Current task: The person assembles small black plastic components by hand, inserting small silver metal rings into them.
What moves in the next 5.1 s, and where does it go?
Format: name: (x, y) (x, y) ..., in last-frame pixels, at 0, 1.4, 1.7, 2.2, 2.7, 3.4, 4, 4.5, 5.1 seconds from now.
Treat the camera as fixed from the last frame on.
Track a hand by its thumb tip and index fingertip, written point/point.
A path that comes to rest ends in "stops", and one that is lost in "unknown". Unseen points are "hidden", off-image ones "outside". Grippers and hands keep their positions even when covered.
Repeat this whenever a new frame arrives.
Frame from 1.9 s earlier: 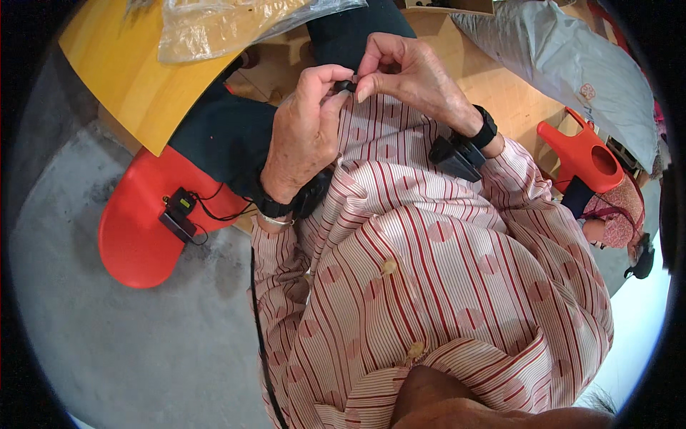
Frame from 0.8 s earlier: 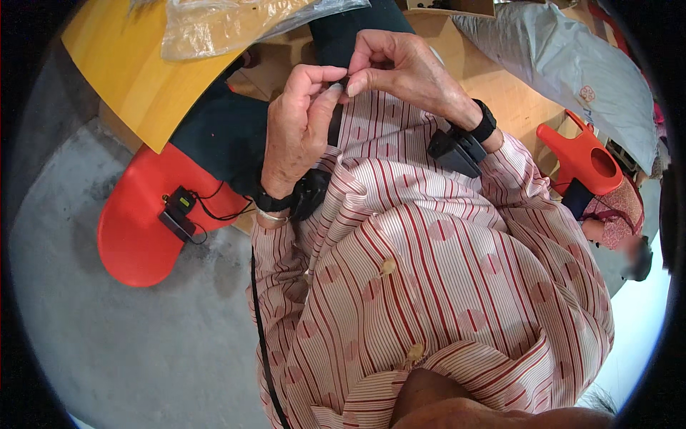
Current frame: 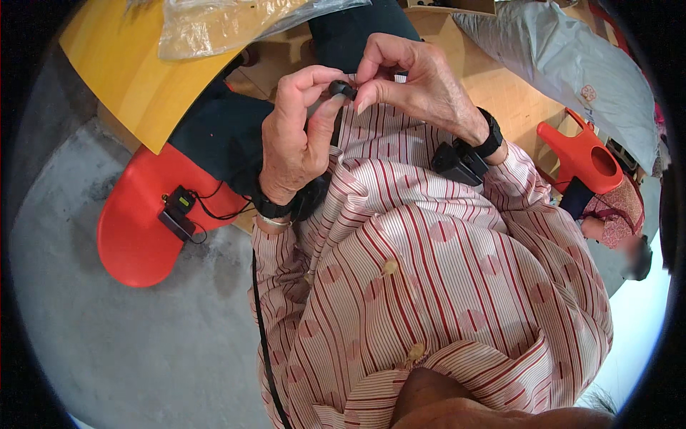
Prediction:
small black plastic component: (342, 89) (327, 78) (345, 82) (354, 88) (356, 91) (357, 94) (352, 91) (352, 82) (350, 86)
left hand: (334, 98)/(325, 75) (318, 86)/(313, 62) (335, 90)/(335, 64) (344, 97)/(348, 69) (347, 99)/(341, 57) (344, 97)/(332, 42) (342, 96)/(335, 46) (343, 85)/(333, 39) (340, 89)/(325, 38)
right hand: (352, 105)/(365, 84) (376, 93)/(374, 79) (376, 108)/(383, 88) (370, 118)/(375, 73) (367, 118)/(359, 60) (363, 120)/(347, 84) (356, 119)/(344, 67) (353, 113)/(351, 64) (350, 115)/(346, 71)

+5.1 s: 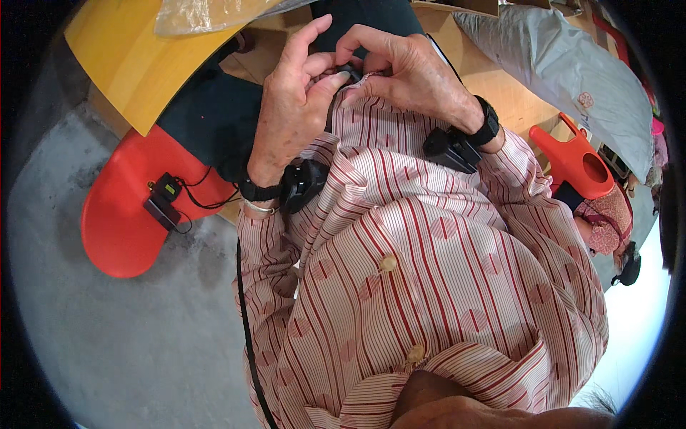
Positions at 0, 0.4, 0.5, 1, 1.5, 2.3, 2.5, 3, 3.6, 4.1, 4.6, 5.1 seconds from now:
left hand: (339, 76)/(327, 23) (339, 77)/(327, 29) (341, 73)/(329, 30) (341, 80)/(334, 38) (347, 79)/(329, 39) (351, 83)/(339, 48) (362, 103)/(347, 58) (355, 84)/(344, 64) (350, 78)/(348, 70) (333, 76)/(336, 81) (341, 77)/(340, 78) (335, 74)/(334, 70)
right hand: (348, 103)/(347, 57) (346, 105)/(349, 65) (344, 106)/(347, 65) (348, 110)/(346, 65) (347, 110)/(345, 70) (343, 101)/(345, 77) (346, 102)/(347, 76) (342, 102)/(351, 76) (342, 106)/(350, 75) (339, 115)/(346, 74) (339, 112)/(341, 67) (343, 108)/(350, 70)

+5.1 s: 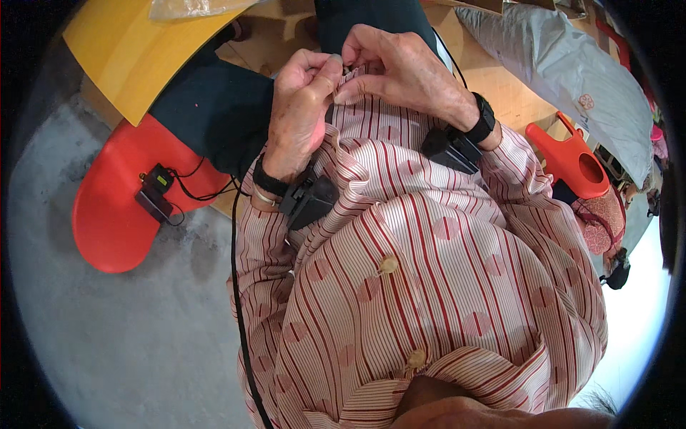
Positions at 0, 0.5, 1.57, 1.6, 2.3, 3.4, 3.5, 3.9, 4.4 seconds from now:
small black plastic component: (345, 66) (347, 64) (348, 61) (348, 60) (353, 57) (344, 74) (342, 74) (358, 74) (354, 66)
left hand: (336, 63)/(334, 59) (330, 59)/(337, 65) (336, 54)/(341, 58) (335, 54)/(339, 58) (333, 57)/(344, 58) (365, 115)/(341, 52) (364, 115)/(337, 52) (382, 120)/(359, 50) (389, 110)/(361, 40)
right hand: (343, 99)/(351, 60) (342, 91)/(349, 51) (347, 82)/(342, 50) (347, 81)/(341, 48) (354, 76)/(344, 45) (340, 105)/(337, 64) (338, 107)/(337, 68) (351, 106)/(358, 70) (349, 86)/(360, 64)

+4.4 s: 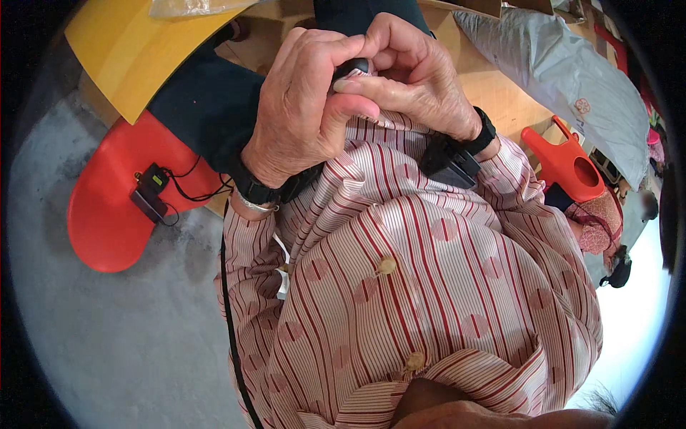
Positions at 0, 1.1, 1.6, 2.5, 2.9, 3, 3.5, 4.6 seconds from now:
left hand: (387, 113)/(361, 43) (348, 80)/(359, 63) (343, 79)/(345, 63) (342, 78)/(351, 58) (342, 80)/(346, 59) (343, 79)/(347, 58) (340, 83)/(345, 60) (339, 86)/(342, 62)
right hand: (347, 89)/(359, 66) (371, 93)/(343, 64) (371, 74)/(360, 32) (364, 71)/(356, 53) (367, 74)/(360, 55) (367, 74)/(360, 55) (363, 72)/(358, 58) (362, 76)/(367, 64)

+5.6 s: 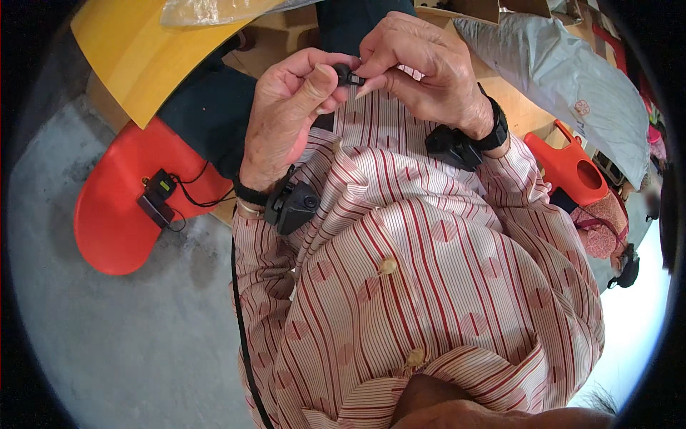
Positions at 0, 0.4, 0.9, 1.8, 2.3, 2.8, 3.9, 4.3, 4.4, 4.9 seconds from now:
small black plastic component: (346, 75) (349, 74) (352, 69) (352, 69) (355, 69) (358, 71) (359, 89) (358, 94) (358, 95) (354, 102)
left hand: (327, 69)/(350, 64) (324, 57)/(354, 67) (322, 50)/(350, 77) (328, 39)/(359, 79) (332, 37)/(358, 87) (336, 40)/(355, 89) (354, 66)/(348, 90) (358, 71)/(357, 87) (355, 71)/(359, 84) (353, 86)/(363, 94)
right hand: (368, 82)/(368, 68) (367, 84)/(373, 70) (362, 83)/(378, 66) (363, 72)/(362, 59) (371, 59)/(368, 57) (373, 67)/(371, 63) (365, 96)/(374, 82) (358, 105)/(357, 72) (359, 111)/(350, 71) (359, 130)/(339, 86)

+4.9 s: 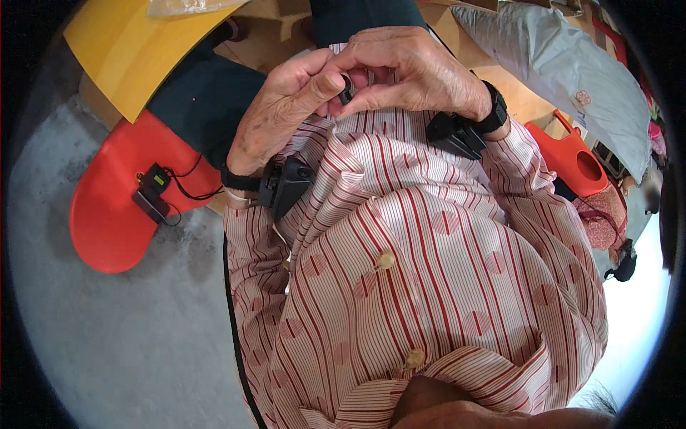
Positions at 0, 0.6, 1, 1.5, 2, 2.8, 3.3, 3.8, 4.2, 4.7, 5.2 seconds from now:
small black plastic component: (345, 89) (344, 84) (347, 78) (339, 66) (300, 53) (329, 51) (341, 53) (345, 59) (355, 72) (371, 89) (371, 92)
left hand: (343, 72)/(356, 80) (342, 72)/(342, 53) (344, 74)/(342, 55) (340, 68)/(339, 50) (297, 50)/(298, 40) (323, 48)/(325, 36) (343, 50)/(346, 42) (342, 59)/(342, 44) (348, 69)/(345, 50) (364, 87)/(358, 63) (360, 88)/(358, 68)
right hand: (351, 118)/(329, 72) (352, 95)/(338, 62) (352, 95)/(340, 64) (347, 92)/(336, 52) (346, 46)/(345, 22) (350, 78)/(355, 57) (349, 80)/(360, 50) (349, 87)/(345, 46) (361, 91)/(343, 51) (366, 106)/(351, 76) (363, 111)/(368, 80)

